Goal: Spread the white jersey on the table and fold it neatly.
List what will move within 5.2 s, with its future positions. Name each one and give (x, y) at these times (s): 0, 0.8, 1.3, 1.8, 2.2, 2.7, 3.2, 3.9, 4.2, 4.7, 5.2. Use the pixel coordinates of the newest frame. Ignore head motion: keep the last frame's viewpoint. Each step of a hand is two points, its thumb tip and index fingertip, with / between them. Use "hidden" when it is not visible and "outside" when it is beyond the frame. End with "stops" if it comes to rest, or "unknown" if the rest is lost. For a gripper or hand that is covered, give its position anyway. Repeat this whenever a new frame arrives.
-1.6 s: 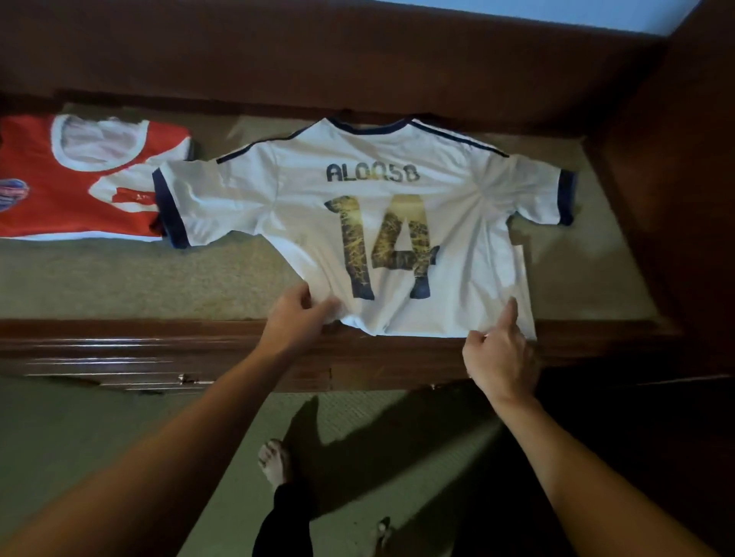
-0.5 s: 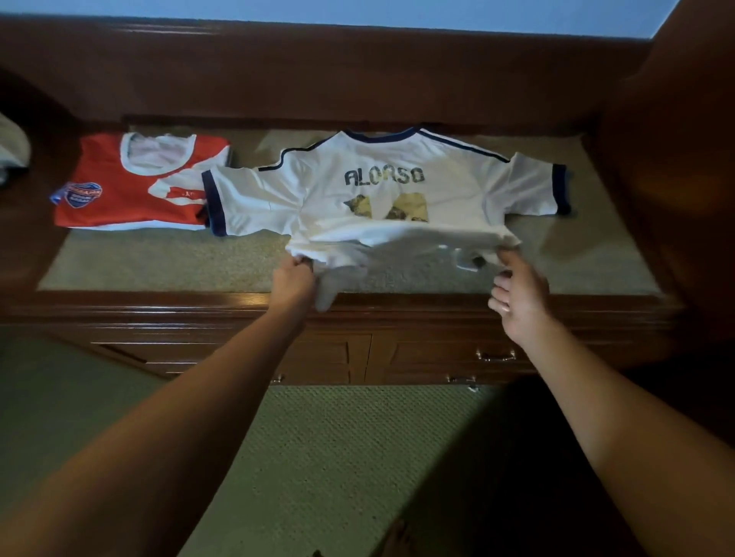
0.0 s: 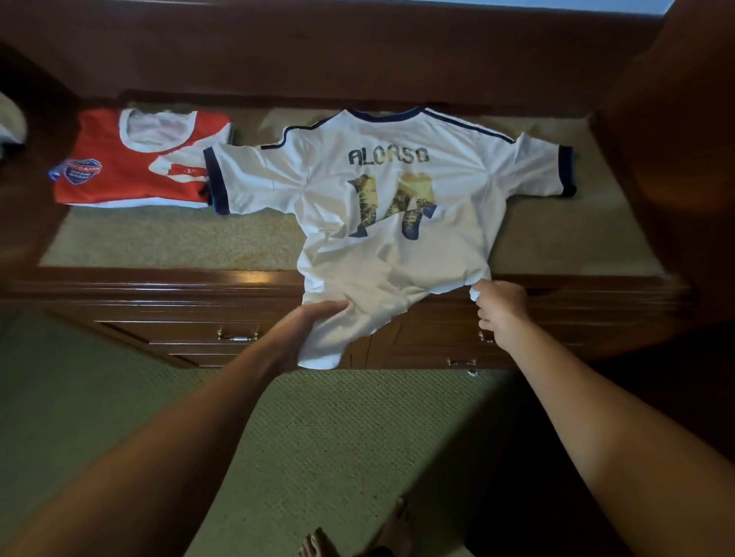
white Alonso 14 jersey: (394, 218) (399, 243) (400, 251) (402, 253) (402, 255) (403, 260) (401, 251) (408, 225) (406, 220) (400, 215) (402, 244)
left hand: (351, 306)/(355, 312) (319, 336)/(316, 349) (315, 351)/(306, 351) (327, 359)/(322, 335) (320, 374)/(317, 354) (284, 369)/(284, 364) (290, 349)/(293, 350) (225, 204)/(207, 208) (223, 196)/(221, 205) (238, 164)/(234, 159) (319, 123)/(306, 127)
right hand: (478, 290)/(477, 292) (469, 336)/(473, 327) (470, 357)/(473, 343) (472, 373)/(469, 353) (472, 400)/(470, 384) (539, 414)/(531, 384) (445, 350)/(448, 332) (320, 208)/(318, 191) (308, 214)/(309, 194) (346, 185)/(344, 177) (442, 126)/(453, 117)

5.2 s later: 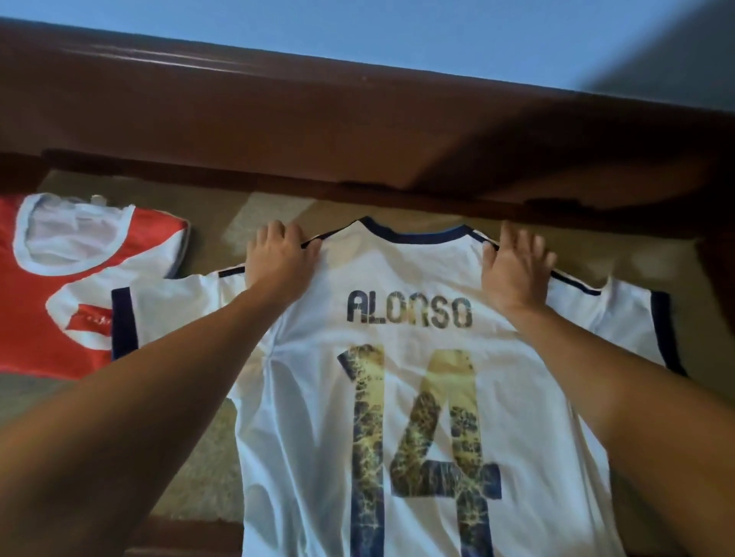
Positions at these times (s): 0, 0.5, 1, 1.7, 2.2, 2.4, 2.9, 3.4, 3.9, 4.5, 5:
white Alonso 14 jersey: (419, 419) (412, 385) (416, 371) (400, 355) (411, 356) (425, 358) (426, 392) (426, 392) (435, 406) (437, 398) (436, 395)
left hand: (314, 236)/(296, 232) (328, 192)/(311, 190) (412, 215)/(406, 215) (554, 232)/(547, 220) (561, 232)/(549, 224) (555, 280)/(541, 270) (455, 358)/(452, 334) (288, 507)/(277, 465) (245, 551)/outside outside outside
right hand: (493, 247)/(509, 232) (503, 215)/(506, 217) (517, 231)/(523, 221) (647, 277)/(645, 281) (655, 262)/(660, 261) (588, 299)/(595, 280) (529, 368)/(552, 328) (386, 540)/(406, 472) outside/(367, 505) outside/(357, 513) outside/(347, 511)

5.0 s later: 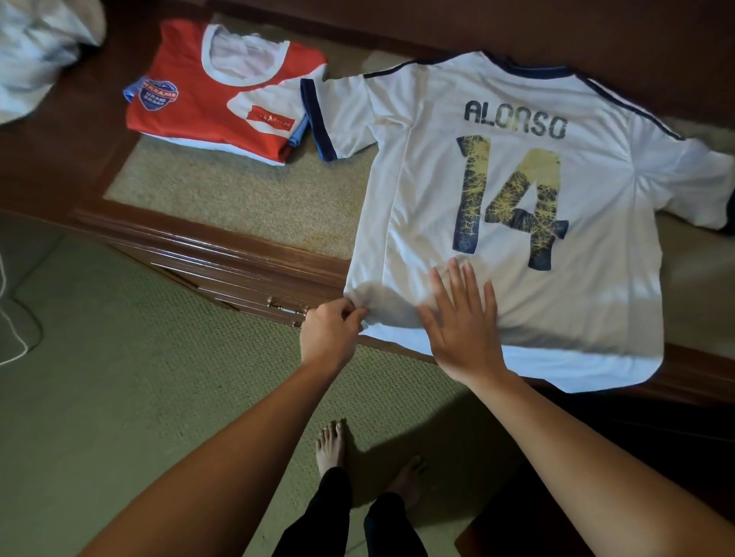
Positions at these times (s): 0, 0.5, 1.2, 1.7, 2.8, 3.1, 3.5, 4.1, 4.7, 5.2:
white Alonso 14 jersey: (509, 227) (513, 224) (513, 224) (509, 209) (508, 250) (500, 255) (503, 262) (503, 254) (524, 228) (526, 232)
left hand: (363, 309)/(358, 323) (363, 314)/(357, 301) (332, 181)/(333, 190) (332, 141)/(333, 155) (535, 119)/(534, 108) (504, 123)/(508, 118) (454, 71)/(443, 71) (442, 97)/(434, 86) (418, 244)/(388, 260) (406, 267)/(389, 284)
right hand: (429, 307)/(440, 269) (429, 292)/(449, 253) (393, 191)/(400, 184) (305, 117)/(327, 114) (536, 59)/(536, 71) (532, 108)/(535, 111) (541, 105)/(546, 117) (504, 122)/(512, 134) (400, 226)/(410, 239) (422, 257)/(419, 256)

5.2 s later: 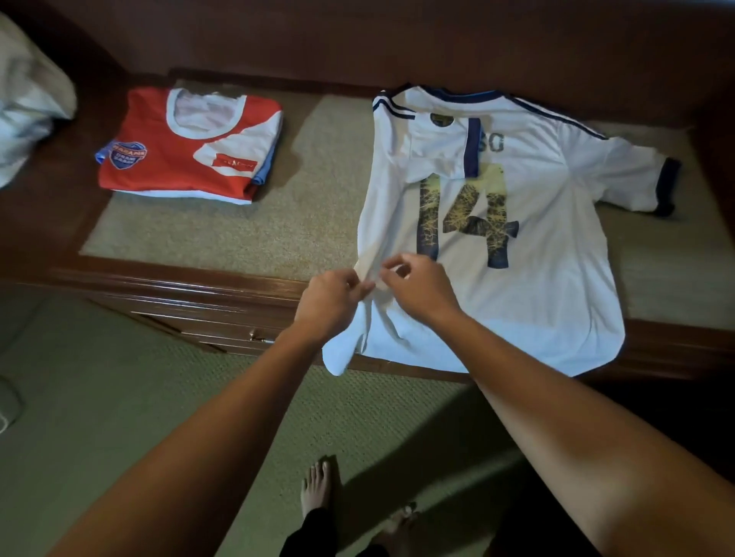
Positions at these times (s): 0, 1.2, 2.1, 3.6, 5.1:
white Alonso 14 jersey: (482, 235) (493, 252) (490, 230) (475, 232) (491, 233)
left hand: (371, 279)/(358, 297) (404, 271)/(419, 279) (407, 204)/(406, 200) (404, 119)/(393, 109) (409, 271)/(385, 286)
right hand: (385, 269)/(383, 269) (420, 329)/(436, 356) (459, 231)/(465, 238) (499, 137)/(503, 126) (425, 264)/(436, 282)

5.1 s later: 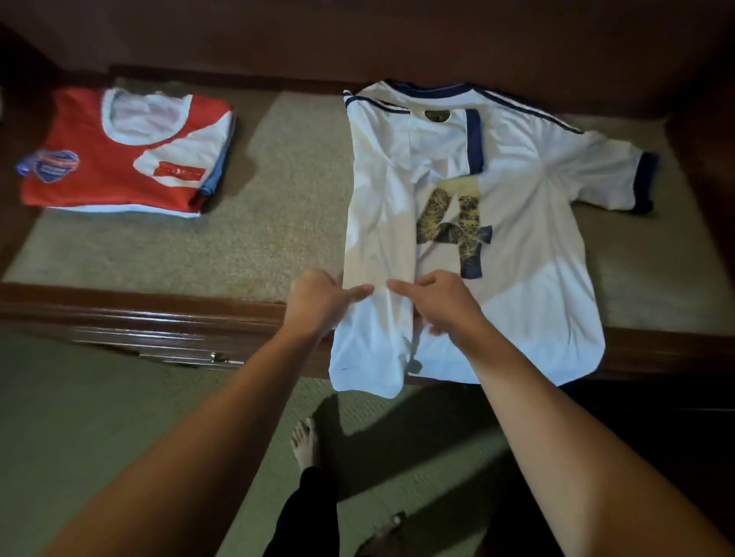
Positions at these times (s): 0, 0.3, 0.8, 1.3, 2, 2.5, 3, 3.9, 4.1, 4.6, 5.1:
white Alonso 14 jersey: (459, 243) (461, 248) (462, 253) (482, 246) (450, 236) (460, 226) (467, 227) (435, 219) (446, 221) (450, 240) (443, 235)
left hand: (373, 287)/(348, 304) (361, 293)/(347, 311) (377, 354)/(346, 365) (500, 289)/(480, 285) (530, 181)/(522, 181) (615, 149)/(605, 158) (638, 139)/(658, 127) (422, 116)/(431, 114) (481, 157)/(488, 160) (563, 298)/(560, 289) (505, 273)/(513, 275)
right hand: (390, 279)/(404, 297) (405, 293)/(413, 309) (419, 355)/(432, 378) (525, 304)/(524, 315) (616, 183)/(647, 196) (627, 188)/(644, 209) (627, 197)/(650, 195) (407, 166)/(420, 152) (479, 194)/(485, 176) (557, 319)/(573, 329) (499, 364)/(510, 358)

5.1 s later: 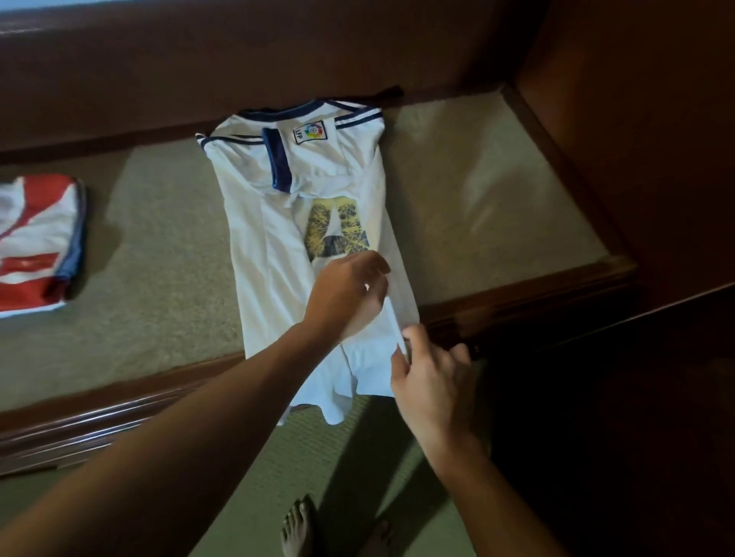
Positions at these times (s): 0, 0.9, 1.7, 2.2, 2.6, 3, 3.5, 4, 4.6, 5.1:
white Alonso 14 jersey: (316, 253) (314, 258) (316, 253) (316, 257) (321, 257) (321, 257) (321, 257) (321, 257) (323, 276) (320, 248)
left hand: (379, 272)/(388, 271) (339, 183)/(336, 188) (268, 137)/(260, 144) (248, 127)/(240, 131) (282, 139)/(268, 127) (294, 158)/(272, 138) (318, 294)/(297, 265) (306, 414)/(298, 413) (301, 435)/(297, 447) (232, 291)/(241, 283)
right hand: (402, 357)/(407, 349) (365, 286)/(366, 268) (359, 141)/(358, 127) (331, 100)/(329, 106) (311, 152)/(317, 132) (311, 175)/(318, 154) (331, 304)/(340, 271) (379, 397)/(392, 393) (403, 401)/(405, 407) (389, 257)/(387, 262)

